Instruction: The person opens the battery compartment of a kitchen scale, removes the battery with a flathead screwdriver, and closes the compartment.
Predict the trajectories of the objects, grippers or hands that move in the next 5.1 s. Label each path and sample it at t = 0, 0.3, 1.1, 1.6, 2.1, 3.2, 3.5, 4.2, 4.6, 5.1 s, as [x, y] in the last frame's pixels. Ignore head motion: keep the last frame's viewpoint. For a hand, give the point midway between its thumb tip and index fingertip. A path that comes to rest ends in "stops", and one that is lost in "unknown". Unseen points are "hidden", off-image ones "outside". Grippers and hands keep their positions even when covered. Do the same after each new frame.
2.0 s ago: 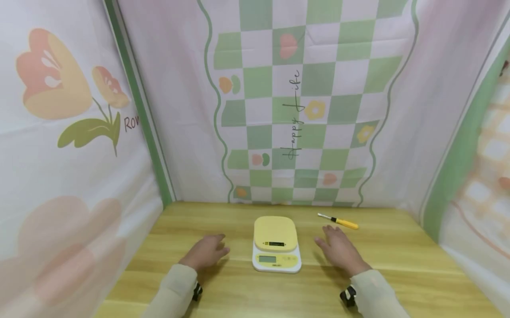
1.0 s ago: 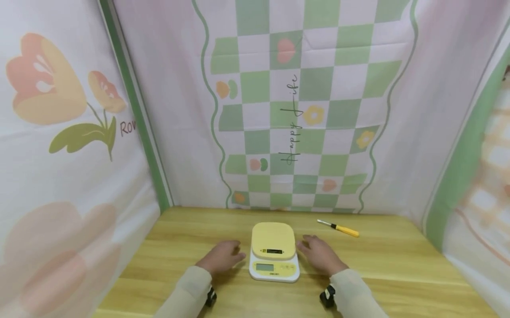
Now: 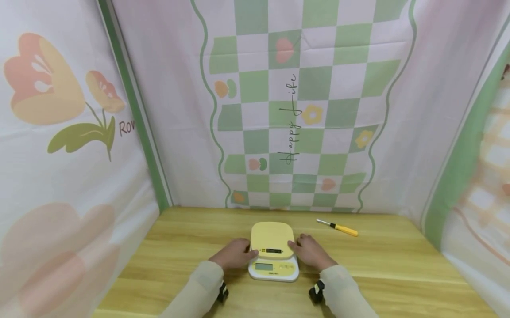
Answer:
left hand: [267, 254] [268, 252] [267, 250] [268, 251] [268, 252] [268, 244] stops
right hand: [303, 243] [302, 242] [300, 241] [300, 240] [302, 239] [306, 233] stops

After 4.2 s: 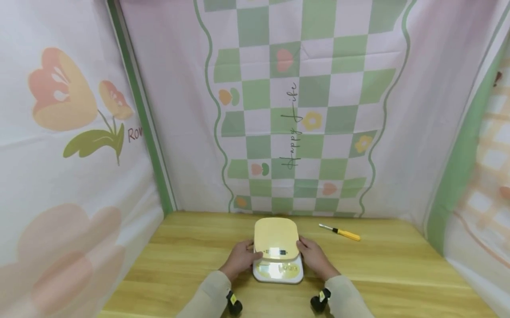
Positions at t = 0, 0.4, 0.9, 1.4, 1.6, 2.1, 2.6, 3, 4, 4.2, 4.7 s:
yellow and white kitchen scale: [277, 251] [277, 249] [277, 248] [277, 248] [277, 248] [278, 247] [278, 247] [278, 247] [281, 240] [280, 238] [279, 236]
left hand: [270, 247] [270, 246] [268, 245] [268, 244] [268, 245] [268, 244] [268, 243] [268, 243] [270, 237] [268, 234] [267, 233]

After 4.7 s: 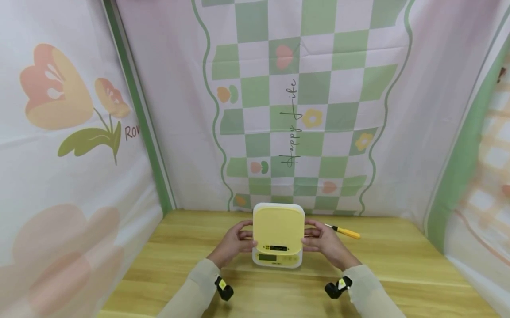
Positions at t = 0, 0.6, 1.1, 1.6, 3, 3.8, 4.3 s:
yellow and white kitchen scale: [278, 235] [280, 234] [281, 241] [283, 247] [280, 255] stops
left hand: [267, 231] [268, 236] [270, 247] [271, 250] [275, 258] [279, 269] [281, 270]
right hand: [312, 231] [312, 237] [313, 243] [310, 250] [305, 257] stops

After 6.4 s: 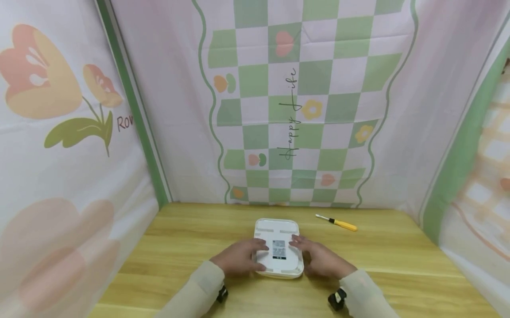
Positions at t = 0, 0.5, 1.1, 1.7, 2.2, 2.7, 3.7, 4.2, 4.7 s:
left hand: [279, 259] [270, 242] [269, 230] [269, 225] stops
right hand: [309, 256] [310, 246] [315, 251] [316, 258] [315, 262] [311, 264] [306, 267] stops

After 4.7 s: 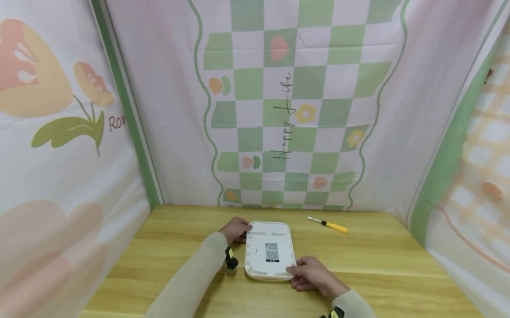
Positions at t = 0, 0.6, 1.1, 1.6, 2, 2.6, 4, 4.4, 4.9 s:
left hand: [262, 227] [259, 231] [257, 234] [255, 237] [253, 239] [251, 243] [246, 251] [246, 254] [244, 258]
right hand: [300, 269] [301, 269] [302, 266] [304, 264] [305, 261] [306, 259] [305, 251] [305, 249] [305, 247]

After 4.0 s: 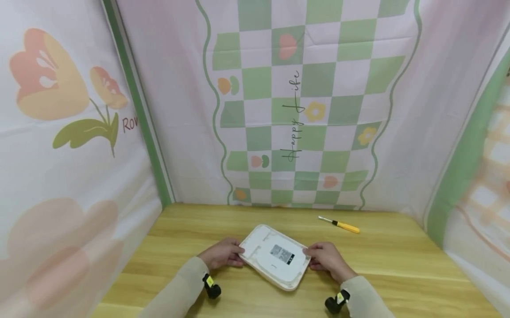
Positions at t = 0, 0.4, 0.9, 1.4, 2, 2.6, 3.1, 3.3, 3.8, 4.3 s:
left hand: [255, 251] [255, 253] [253, 257] [253, 262] [255, 267] [258, 267] [258, 267] [258, 267] [258, 267] [255, 255]
right hand: [315, 251] [315, 249] [315, 247] [314, 245] [313, 241] stops

